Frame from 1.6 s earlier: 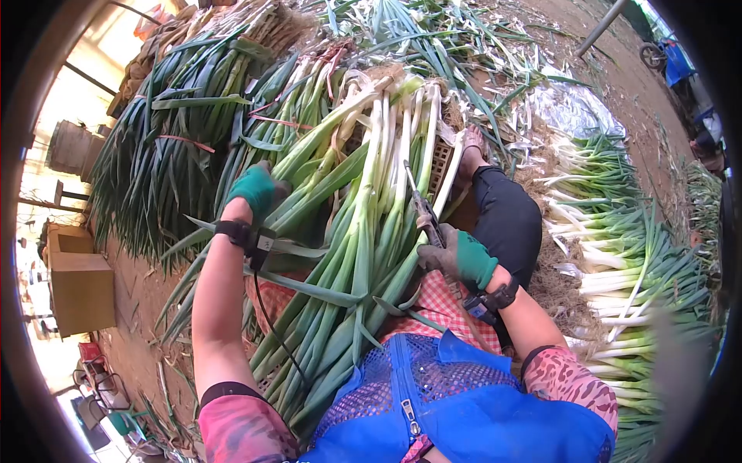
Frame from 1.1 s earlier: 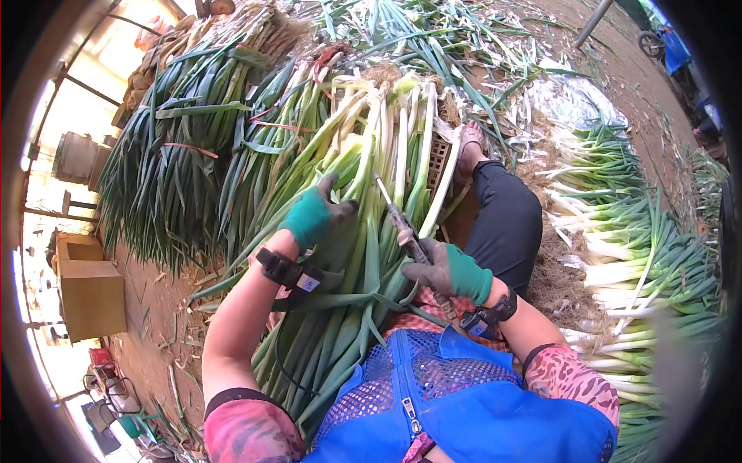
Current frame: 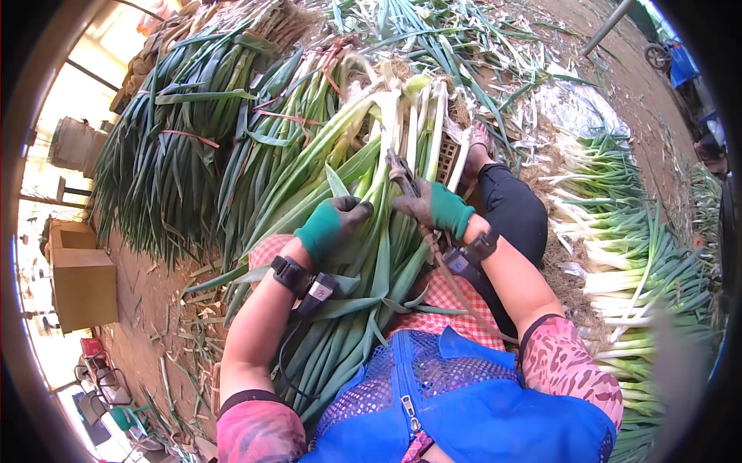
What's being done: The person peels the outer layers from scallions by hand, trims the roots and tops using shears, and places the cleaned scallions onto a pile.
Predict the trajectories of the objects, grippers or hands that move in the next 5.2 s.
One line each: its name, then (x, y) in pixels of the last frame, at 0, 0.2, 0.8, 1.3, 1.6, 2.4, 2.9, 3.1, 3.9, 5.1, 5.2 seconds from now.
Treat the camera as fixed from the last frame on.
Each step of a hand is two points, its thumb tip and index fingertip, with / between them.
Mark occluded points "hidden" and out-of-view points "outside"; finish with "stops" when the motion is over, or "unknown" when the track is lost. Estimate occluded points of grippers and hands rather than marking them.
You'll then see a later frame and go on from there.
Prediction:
metal air nozzle gun with hose: (402, 176) (410, 135) (405, 133) (403, 136) (399, 138) (440, 205) (438, 218) (445, 218) (415, 228) (409, 224) (416, 227)
bunch of long scallions: (371, 203) (370, 201) (365, 201) (362, 200) (370, 203) (350, 197) (345, 193) (345, 197) (366, 200) (367, 194) (374, 191)
left hand: (372, 208)/(368, 215) (370, 209)/(367, 217) (355, 206)/(360, 211) (345, 202)/(356, 212) (368, 214)/(363, 217) (273, 163)/(267, 154) (322, 197)/(320, 192) (326, 184)/(326, 188) (381, 207)/(346, 203) (390, 210)/(359, 198) (392, 203)/(361, 195)
right hand: (399, 202)/(417, 201) (398, 163)/(405, 155) (395, 156)/(420, 148) (396, 157)/(417, 155) (400, 165)/(419, 163) (439, 237)/(451, 231) (436, 249)/(443, 253) (441, 251)/(446, 253) (418, 268)/(433, 264) (409, 265)/(429, 262) (416, 269)/(435, 265)

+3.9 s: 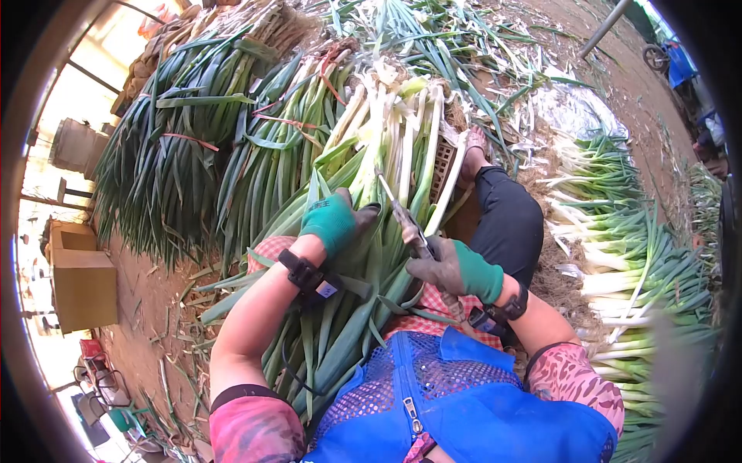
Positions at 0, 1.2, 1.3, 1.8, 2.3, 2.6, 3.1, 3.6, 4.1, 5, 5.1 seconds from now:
metal air nozzle gun with hose: (409, 229) (404, 225) (410, 229) (401, 164) (398, 147) (426, 195) (414, 193) hidden hidden hidden hidden
bunch of long scallions: (362, 203) (362, 196) (369, 193) (367, 197) (362, 192) (351, 202) (358, 191) (319, 244) (288, 268) (300, 235) (301, 239)
left hand: (375, 209)/(342, 206) (384, 211)/(354, 200) (386, 205)/(356, 197) (352, 203)/(356, 198) (369, 197)/(344, 215) (330, 177)/(313, 186) (362, 186)/(343, 173) (324, 276)/(331, 253) (289, 299)/(297, 276) (318, 267)/(326, 250) (313, 271)/(322, 263)
right hand: (412, 269)/(427, 265) (402, 266)/(423, 263) (410, 270)/(429, 266) (394, 188)/(411, 195) (395, 172)/(414, 181) (425, 221)/(441, 220) (405, 212)/(432, 200) (389, 178)/(374, 182) (323, 179)/(313, 184) (326, 233)/(315, 220) (367, 184)/(357, 166)

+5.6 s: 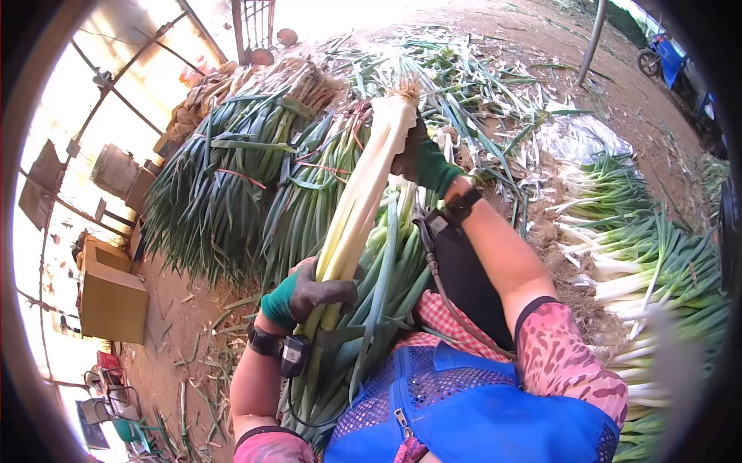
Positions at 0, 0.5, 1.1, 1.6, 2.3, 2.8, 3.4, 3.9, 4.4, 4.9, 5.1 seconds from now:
bunch of long scallions: (336, 266) (347, 278) (319, 342) (349, 297) (372, 285) (373, 246) (357, 264) (339, 263) (327, 272) (306, 261) (348, 259)
wad of peeled scallion skins: (400, 116) (433, 128) (594, 105) (424, 165) (413, 151) (412, 159) (458, 154) (423, 153) (368, 196) (548, 156) (557, 217)
left hand: (352, 294)/(355, 278) (356, 298)/(359, 292) (322, 361)/(321, 354) (359, 311)/(351, 301) (377, 295)/(368, 268) (387, 237)/(370, 230) (362, 225)/(361, 232) (342, 198)/(347, 202) (333, 244)/(340, 245) (304, 238)/(306, 248) (378, 253)/(352, 245)
right hand: (371, 160)/(381, 112) (424, 122)/(418, 113) (587, 108)/(591, 111) (422, 181)/(415, 165) (417, 167)/(419, 152) (406, 176)/(403, 166) (440, 170)/(444, 168) (396, 176)/(394, 176) (350, 225)/(350, 224) (564, 139)/(559, 136) (566, 212)/(567, 212)

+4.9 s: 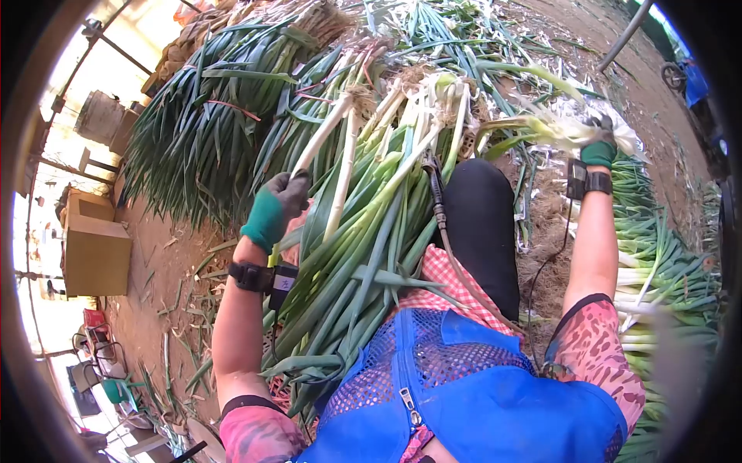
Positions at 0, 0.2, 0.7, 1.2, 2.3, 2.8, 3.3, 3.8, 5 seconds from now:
bunch of long scallions: (304, 203) (351, 203) (361, 187) (333, 201) (150, 208) (76, 212) (385, 214) (509, 135) (647, 316)
wad of peeled scallion skins: (574, 130) (568, 192) (538, 236) hidden hidden hidden hidden hidden hidden
left hand: (304, 176)/(305, 188) (388, 199)/(357, 188) (388, 189)/(373, 181) (351, 168)/(348, 179) (115, 107)/(121, 96) (72, 128)/(72, 112) (388, 223)/(379, 198) (461, 158)/(465, 95) (413, 203)/(397, 179)
right hand: (593, 118)/(588, 113) (578, 189)/(579, 189) (536, 235)/(540, 235) (413, 85)/(403, 82) (303, 280)/(281, 251) (230, 215)/(167, 183) (441, 186)/(439, 176) (634, 172)/(635, 148) (639, 303)/(659, 311)

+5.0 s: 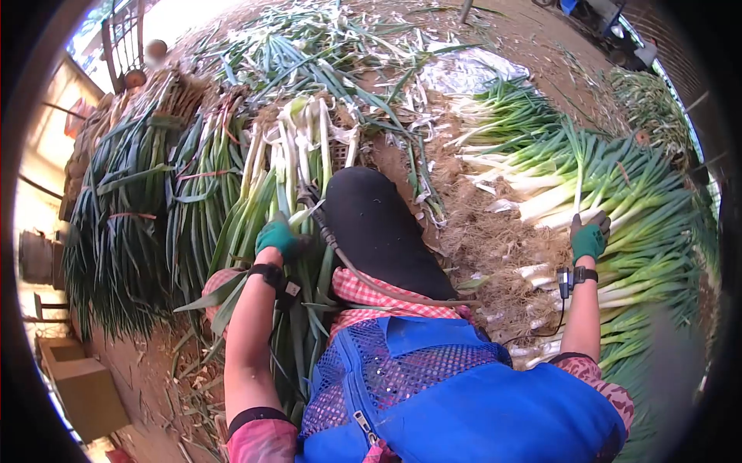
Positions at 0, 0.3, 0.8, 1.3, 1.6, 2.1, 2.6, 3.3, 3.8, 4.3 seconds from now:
metal air nozzle gun with hose: (313, 208) (313, 208) (323, 199) (332, 211) stops
single long scallion: hidden (251, 229) (251, 245) (255, 218) (250, 274) (253, 297) (242, 287) (219, 270) (333, 205) (532, 39)
loose green scallion leaf: hidden hidden hidden hidden hidden hidden hidden (343, 164) (321, 153) (321, 153)
left hand: (305, 239)/(284, 222) (260, 232)/(258, 227) (207, 231)/(207, 234) (263, 223)/(259, 224) (256, 291)/(264, 284) (249, 336)/(262, 321) (244, 308)/(245, 284) (223, 296)/(223, 278) (254, 300)/(259, 277) (194, 246)/(199, 240)
right hand: (580, 216)/(605, 212) (435, 182)/(438, 162) (329, 214)/(332, 204) (333, 206)/(341, 193) (297, 168)/(289, 122) (331, 117)/(329, 110) (374, 111)/(368, 121) (441, 126)/(445, 116) (391, 154)/(386, 144) (549, 85)/(550, 88)

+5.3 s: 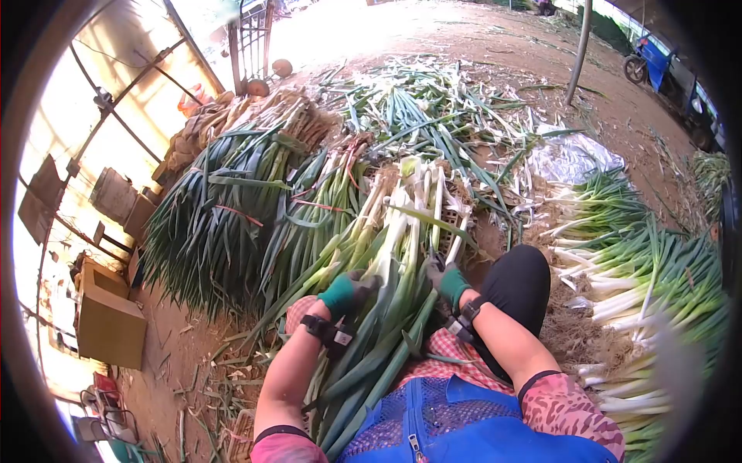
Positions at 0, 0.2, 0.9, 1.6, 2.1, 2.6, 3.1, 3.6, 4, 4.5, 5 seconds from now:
metal air nozzle gun with hose: (434, 264) (432, 263) (467, 267) hidden hidden hidden hidden hidden hidden hidden hidden
loose green scallion leaf: (431, 220) (431, 220) (527, 210) (526, 224) stops
handful of scallions with loose white skins: (383, 272) (371, 279) (397, 279) (400, 272) (389, 290) (384, 280) (394, 289) (394, 277) (373, 284) (344, 342) (298, 359)
left hand: (378, 284)/(369, 278) (349, 277)/(343, 275) (391, 276)/(377, 265) (402, 269)/(396, 274) (385, 312)/(386, 308) (362, 291)/(370, 277) (399, 277)/(376, 280) (400, 277)/(402, 272) (387, 286)/(385, 283) (345, 368)/(346, 364) (302, 375)/(316, 361)
right hand: (421, 266)/(431, 266) (421, 269)/(427, 272) (467, 262)/(469, 260) (409, 260)/(411, 263) (412, 231)/(395, 239) (386, 249)/(383, 245) (429, 258)/(441, 262) (428, 237)/(429, 240) (401, 215)/(398, 201) (412, 234)/(419, 212) (377, 243)/(361, 226)

